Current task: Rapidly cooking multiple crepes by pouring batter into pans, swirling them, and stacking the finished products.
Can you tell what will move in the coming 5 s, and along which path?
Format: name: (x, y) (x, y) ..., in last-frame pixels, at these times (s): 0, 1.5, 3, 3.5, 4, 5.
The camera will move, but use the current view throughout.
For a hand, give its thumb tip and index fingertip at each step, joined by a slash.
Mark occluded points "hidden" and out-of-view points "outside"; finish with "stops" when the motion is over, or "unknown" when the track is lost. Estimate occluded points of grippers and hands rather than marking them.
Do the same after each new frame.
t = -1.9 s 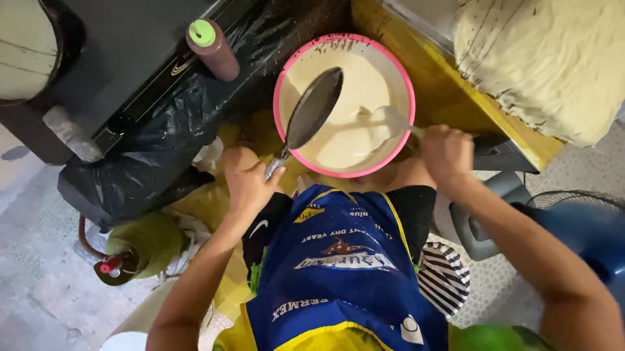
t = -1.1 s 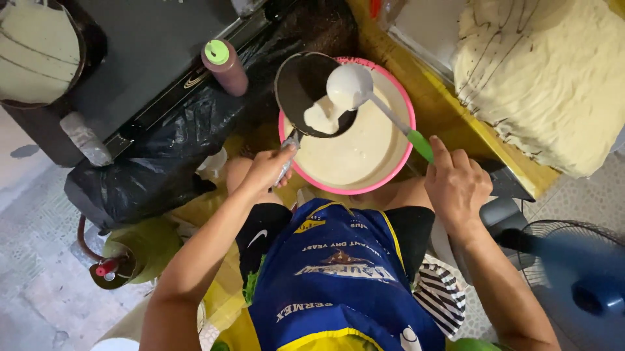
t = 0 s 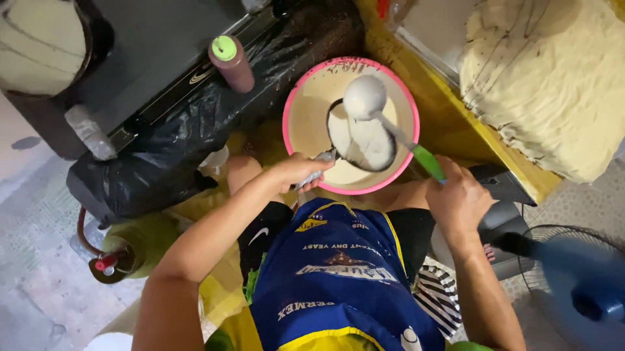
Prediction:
black frying pan with wrapped handle: (360, 137) (333, 136) (36, 46) (30, 65) stops
black frying pan with wrapped handle: (41, 45) (41, 45) outside (541, 21) (521, 18) (79, 174)
ladle with green handle: (394, 130) (378, 183) (385, 192) stops
squeeze bottle with green cap: (232, 63) (232, 63) (232, 63) (232, 63) (232, 63) (222, 73)
thin striped crepe: (40, 45) (40, 45) outside (539, 17) (524, 26) (500, 38)
thin striped crepe: hidden hidden (36, 45) (30, 64) stops
left hand: (332, 162)/(320, 179) (294, 180)/(277, 182) (81, 111)/(107, 125) (11, 133)/(52, 129) unknown
right hand: (436, 180)/(440, 159) (394, 197)/(398, 196) (280, 81)/(293, 107) (493, 122)/(501, 116) (523, 101)/(547, 68) (210, 108)/(239, 57)

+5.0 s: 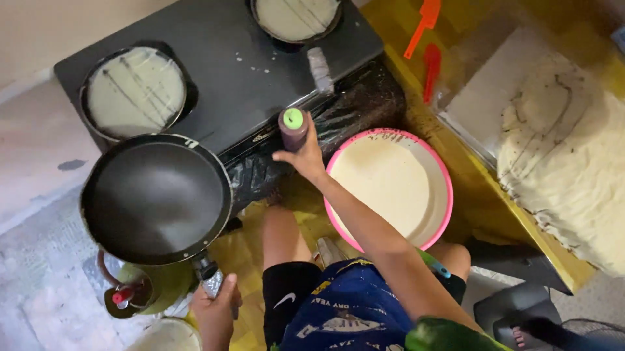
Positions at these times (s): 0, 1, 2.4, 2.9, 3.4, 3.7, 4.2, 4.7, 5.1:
black frying pan with wrapped handle: (156, 200) (411, 209) (281, 168) (463, 263) outside (518, 314) (291, 184) (322, 186) (347, 207)
ladle with green handle: (430, 261) (430, 261) (430, 261) (430, 261) (430, 261) (430, 261) (430, 261) (416, 243) (406, 230)
squeeze bottle with green cap: (294, 130) (472, 228) hidden (275, 138) stops
red plastic brush: (431, 71) hidden (430, 74) (502, 321) outside outside (405, 108) (416, 76) (416, 76)
left hand: (231, 279)/(230, 285) (382, 269)/(368, 279) (277, 277)/(274, 280) (394, 283)/(377, 289) outside (414, 311)/(401, 322) (284, 292)/(279, 277) (299, 261)/(296, 270) (316, 261)/(301, 269)
right hand: (276, 156)/(308, 116) (452, 241)/(473, 220) (420, 97)/(423, 96) (494, 344)/(500, 338) outside outside (404, 133)/(415, 112) (388, 231)/(397, 228) (430, 240)/(429, 240)

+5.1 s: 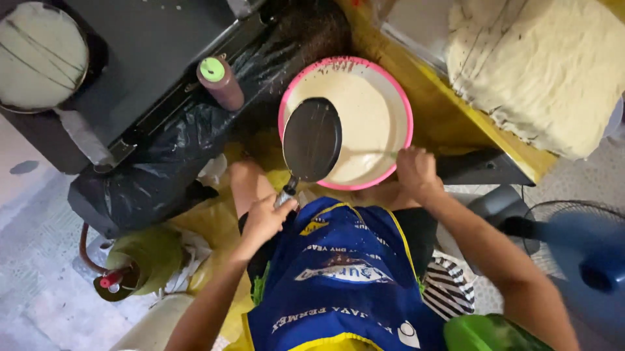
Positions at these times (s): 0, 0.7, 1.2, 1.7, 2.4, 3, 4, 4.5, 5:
black frying pan with wrapped handle: (312, 139) (344, 127) (328, 111) (359, 100) (370, 134) (386, 145) (344, 124) (320, 120) outside
ladle with green handle: (381, 153) (396, 146) (398, 111) (389, 145) (430, 128) (413, 135) (380, 176) (386, 177) (386, 177)
left hand: (295, 203)/(282, 215) (312, 165)/(307, 182) (297, 170)/(304, 187) (340, 169)/(339, 182) (335, 197)/(329, 205) (342, 211)/(338, 220) (297, 173)/(282, 172) (306, 192)/(304, 195) (229, 25)/(238, 46)
right hand: (408, 161)/(408, 162) (447, 181)/(443, 159) (452, 157)/(447, 131) (448, 187)/(438, 166) (464, 186)/(468, 159) (452, 188)/(453, 160) (390, 191)/(391, 181) (313, 48)/(314, 27) outside

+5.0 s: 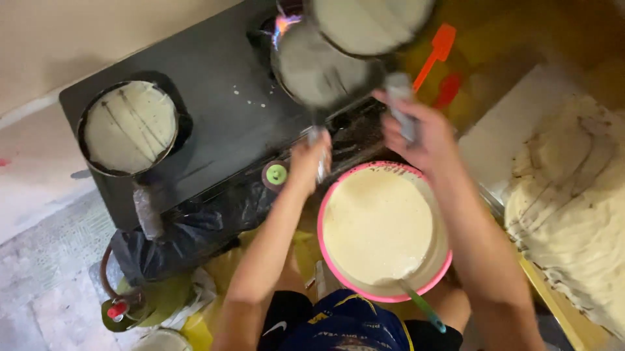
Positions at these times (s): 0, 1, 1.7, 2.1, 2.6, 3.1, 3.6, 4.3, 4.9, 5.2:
black frying pan with wrapped handle: (322, 63) (311, 50) (311, 50) (311, 50) (311, 50) (311, 50) (311, 50) (311, 50) hidden hidden
black frying pan with wrapped handle: (371, 20) (610, 180) (302, 163) (161, 229) (390, 254) (433, 280) (264, 200) (310, 214) (389, 231) (395, 228)
ladle with green handle: (417, 300) (417, 300) (417, 300) (417, 300) (417, 300) (417, 300) (417, 300) (419, 292) (486, 286) (460, 289)
squeeze bottle with green cap: (276, 176) (276, 176) (279, 172) (280, 170) (450, 294) (500, 324) (380, 179) (291, 147) stops
thin striped crepe: (371, 18) hidden (587, 174) stops
left hand: (325, 132)/(327, 147) (308, 109)/(307, 110) (336, 283)/(332, 263) (207, 321)/(207, 326) (355, 319)/(343, 318) (389, 338)/(371, 337) (276, 297)/(273, 295) (297, 304)/(292, 295) (340, 275)/(321, 266) (355, 266)/(343, 268)
right hand: (400, 103)/(379, 93) (601, 263)/outside (354, 243)/(335, 263) (265, 195)/(294, 163) (415, 308)/(435, 271) (465, 325)/(499, 304) (359, 204)/(379, 176) (418, 286)/(430, 286) (525, 318)/(523, 311) (507, 336)/(513, 316)

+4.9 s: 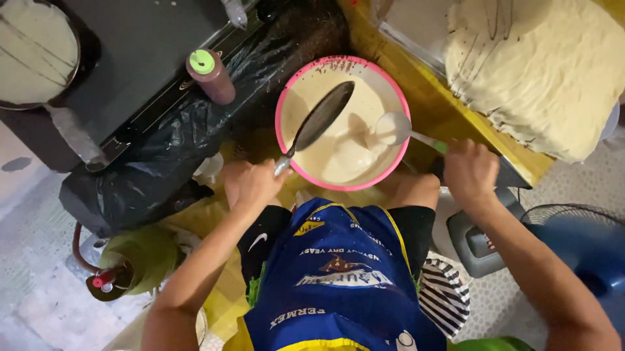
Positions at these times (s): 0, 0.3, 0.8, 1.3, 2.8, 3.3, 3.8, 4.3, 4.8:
black frying pan with wrapped handle: (35, 54) (35, 54) (35, 54) (35, 54) (35, 54) (35, 54) (35, 54) (35, 54) outside
black frying pan with wrapped handle: (323, 116) (329, 114) (304, 98) (314, 85) (376, 113) (338, 125) (339, 117) (331, 108) (198, 24)
ladle with green handle: (418, 137) (395, 144) (378, 101) (356, 114) (398, 140) (411, 145) (382, 175) (385, 177) (389, 179)
thin striped crepe: (34, 52) (34, 52) (34, 52) (34, 52) (34, 52) (34, 52) (34, 52) (34, 52) outside
left hand: (289, 174)/(270, 173) (303, 164)/(293, 171) (292, 149)/(286, 166) (317, 168)/(315, 175) (339, 191)/(334, 192) (302, 183)/(282, 180) (286, 158)/(278, 160) (324, 185)/(326, 175) (215, 152)/(215, 155)
right hand: (459, 159)/(456, 154) (445, 177)/(448, 159) (430, 144)/(426, 122) (436, 160)/(423, 138) (461, 189)/(461, 161) (444, 183)/(451, 166) (397, 190)/(396, 186) (293, 158)/(288, 154) outside

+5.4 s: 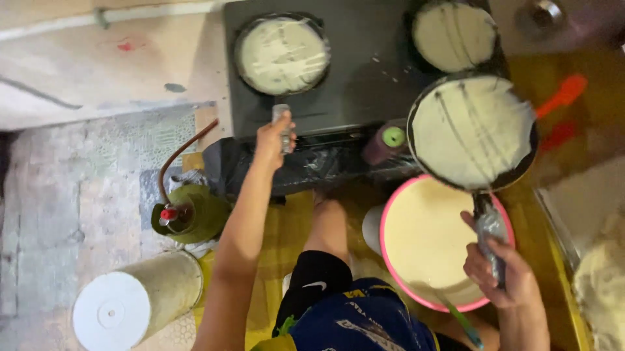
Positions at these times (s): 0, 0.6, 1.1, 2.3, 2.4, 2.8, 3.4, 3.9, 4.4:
black frying pan with wrapped handle: (473, 133) outside outside (336, 186) (361, 205) (447, 266) (402, 201) (277, 149) (427, 239)
black frying pan with wrapped handle: (282, 56) (284, 76) stops
squeeze bottle with green cap: (386, 143) (386, 143) (386, 143) (418, 174) (442, 212) (491, 299) (497, 256) (378, 150) (384, 155)
thin striped crepe: (472, 131) hidden hidden hidden hidden outside stops
left hand: (286, 113)/(292, 125) (252, 109)/(245, 128) unknown
right hand: (493, 244)/(465, 219) outside outside (400, 168)/(432, 158) (421, 210)/(454, 189) (476, 309)/(497, 281) (473, 248)/(510, 235) (363, 178)/(401, 152) (488, 338)/(485, 339)

